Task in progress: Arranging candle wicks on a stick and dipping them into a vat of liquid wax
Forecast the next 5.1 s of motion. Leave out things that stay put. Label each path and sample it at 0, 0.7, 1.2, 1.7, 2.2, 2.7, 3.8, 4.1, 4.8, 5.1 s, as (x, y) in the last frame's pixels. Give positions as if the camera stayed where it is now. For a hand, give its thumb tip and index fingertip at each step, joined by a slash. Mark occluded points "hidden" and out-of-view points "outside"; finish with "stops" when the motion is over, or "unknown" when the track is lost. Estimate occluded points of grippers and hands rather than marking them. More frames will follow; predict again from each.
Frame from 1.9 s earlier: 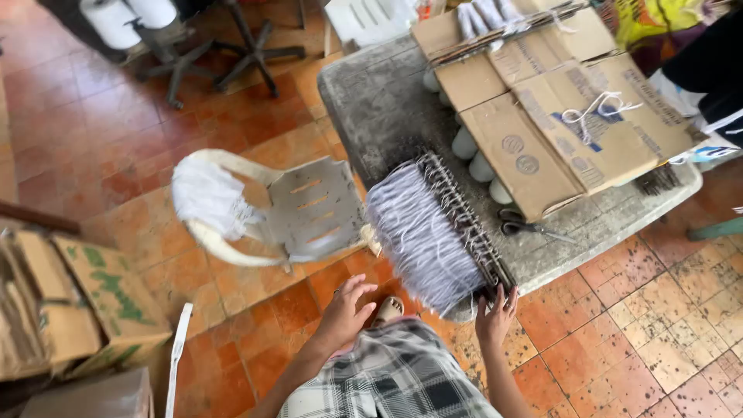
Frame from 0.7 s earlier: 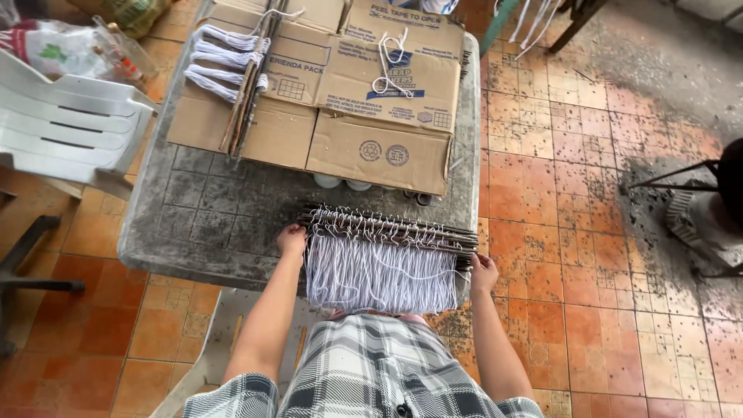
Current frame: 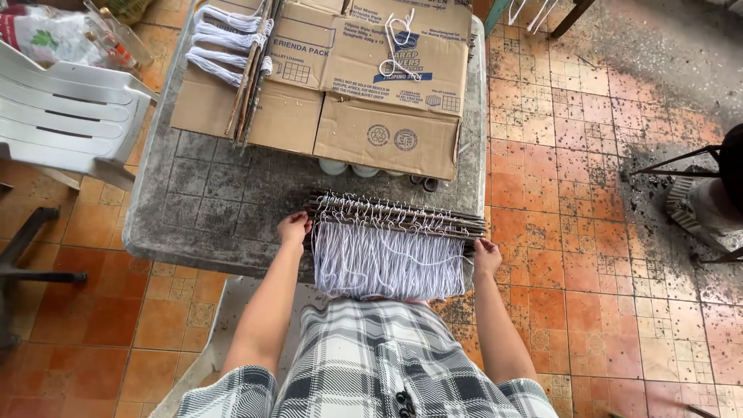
wooden stick with white wicks: (391, 228) (395, 228) (400, 235) (442, 270) (620, 367) outside outside outside outside outside
left hand: (306, 217)/(305, 215) (306, 212)/(304, 210) (308, 222)/(308, 218) (328, 246)/(338, 244) (464, 303)/(477, 302) (586, 388)/(598, 385) (591, 351)/(605, 353) (582, 346)/(596, 348) (562, 333)/(577, 335) (555, 331)/(568, 333)
right hand: (475, 240)/(481, 240) (484, 237)/(494, 240) (499, 250)/(505, 249) (570, 295)/(572, 292) outside outside outside outside outside outside

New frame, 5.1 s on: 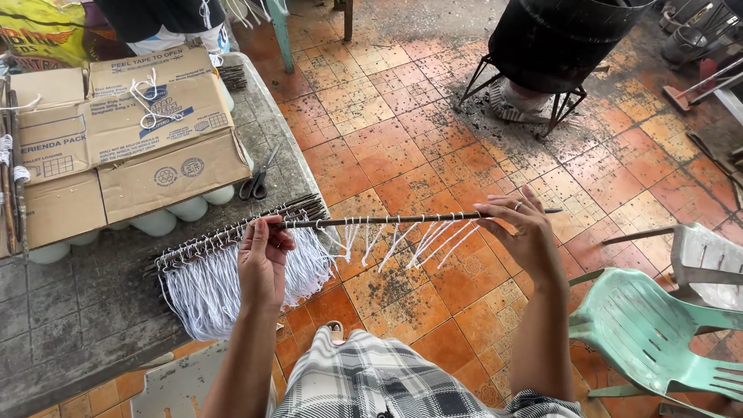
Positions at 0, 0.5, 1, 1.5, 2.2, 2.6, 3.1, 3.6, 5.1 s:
wooden stick with white wicks: (411, 219) (411, 223) (413, 226) (416, 228) (414, 232) (418, 234) (430, 234) (434, 233) (436, 231)
left hand: (259, 223)/(276, 219) (254, 223)/(271, 219) (258, 223)/(276, 220) (265, 225)/(282, 221) (263, 230)/(282, 226) (266, 232)/(284, 229) (283, 229)/(301, 226) (296, 223)/(312, 223) (344, 228)/(343, 212)
right hand: (478, 223)/(477, 210) (504, 227)/(509, 209) (481, 231)/(484, 213) (466, 237)/(468, 216) (443, 242)/(442, 224) (400, 250)/(400, 228) (381, 245)/(378, 222) (376, 238)/(375, 226) (398, 227)/(393, 225)

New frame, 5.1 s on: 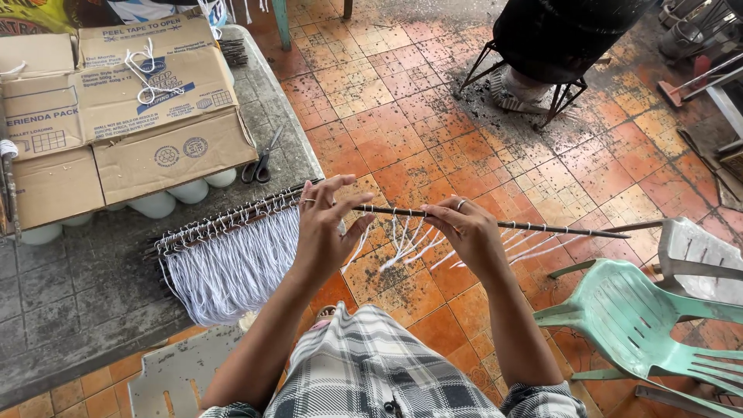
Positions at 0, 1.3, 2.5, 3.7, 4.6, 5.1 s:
wooden stick with white wicks: (467, 221) (469, 225) (517, 156) (465, 180) (444, 176) (438, 179)
left hand: (372, 215)/(372, 199) (391, 227)/(393, 219) (402, 162)/(400, 155) (375, 179)/(375, 174) (356, 175)/(358, 172) (353, 177)/(355, 174)
right hand: (427, 216)/(422, 214) (414, 226)/(410, 220) (394, 294)/(400, 288) (478, 225)/(478, 222) (501, 189)/(497, 182) (498, 198)/(493, 184)

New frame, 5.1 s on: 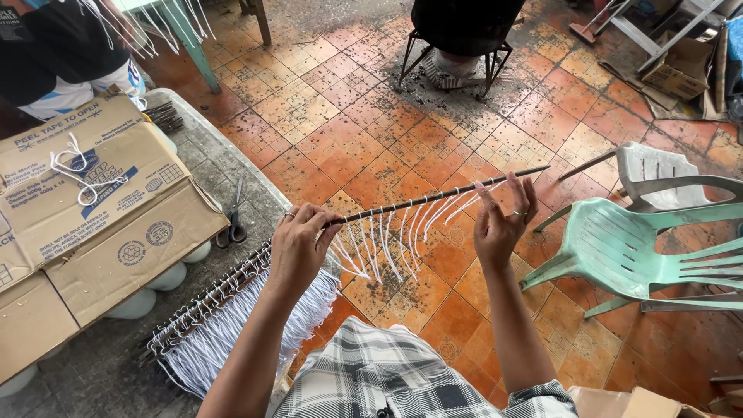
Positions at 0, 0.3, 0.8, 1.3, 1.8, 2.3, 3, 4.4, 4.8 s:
wooden stick with white wicks: (423, 200) (431, 200) (466, 185) (489, 171) (486, 165) (476, 169) (470, 168) (478, 142) (475, 160)
left hand: (340, 224)/(341, 221) (350, 224)/(349, 221) (393, 209)/(391, 205) (417, 195)/(415, 193) (414, 193)/(413, 190) (406, 193)/(405, 191) (399, 193)/(399, 190) (420, 161)/(412, 140) (457, 168)/(450, 160)
right hand: (484, 198)/(475, 186) (491, 200)/(483, 188) (497, 195)/(500, 179) (527, 179)/(542, 161) (533, 171)/(557, 152) (489, 184)/(490, 163) (503, 176)/(524, 152) (482, 143)/(479, 136) (481, 160)/(476, 152)

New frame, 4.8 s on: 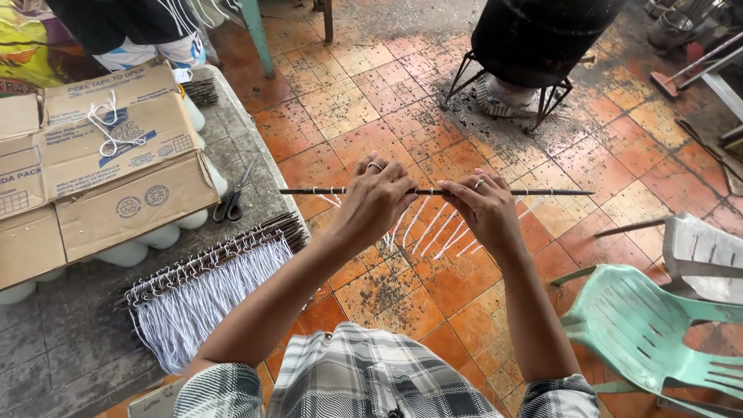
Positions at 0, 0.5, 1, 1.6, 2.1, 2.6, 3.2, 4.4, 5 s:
wooden stick with white wicks: (437, 193) (421, 210) (424, 210) (419, 207) (428, 202) (431, 198) (428, 197) (415, 206) (405, 221)
left hand: (417, 197)/(412, 187) (387, 217)/(384, 206) (358, 203)/(356, 196) (385, 212)/(381, 204) (364, 205)/(362, 197) (331, 187)/(333, 177) (358, 201)/(356, 187) (389, 213)/(387, 205) (381, 232)/(374, 229)
right hand: (443, 195)/(438, 184) (432, 214)/(427, 203) (434, 214)/(429, 203) (430, 210)/(424, 199) (439, 206)/(431, 194) (445, 202)/(438, 190) (442, 201)/(435, 189) (423, 210)/(417, 198) (413, 225)/(408, 215)

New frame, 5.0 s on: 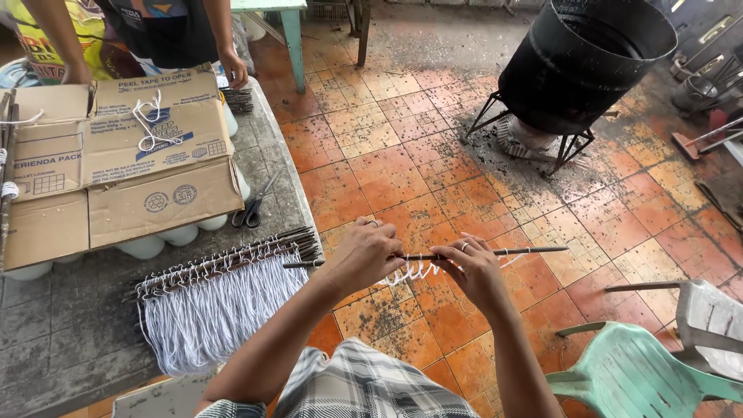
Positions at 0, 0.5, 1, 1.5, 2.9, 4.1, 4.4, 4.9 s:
wooden stick with white wicks: (427, 257) (427, 264) (423, 265) (419, 265) (420, 283) (432, 279) (443, 262) (439, 240)
left hand: (402, 264)/(396, 260) (406, 269)/(403, 265) (404, 270)/(399, 268) (399, 274)/(390, 269) (405, 288)/(399, 285) (412, 285)/(407, 281) (420, 269)/(416, 263) (413, 246)/(409, 240)
right hand: (434, 262)/(431, 251) (432, 269)/(431, 258) (446, 274)/(458, 246) (554, 292)/(566, 286) (539, 285)/(531, 275) (488, 293)/(486, 291) (472, 313)/(469, 311) (506, 303)/(520, 299)

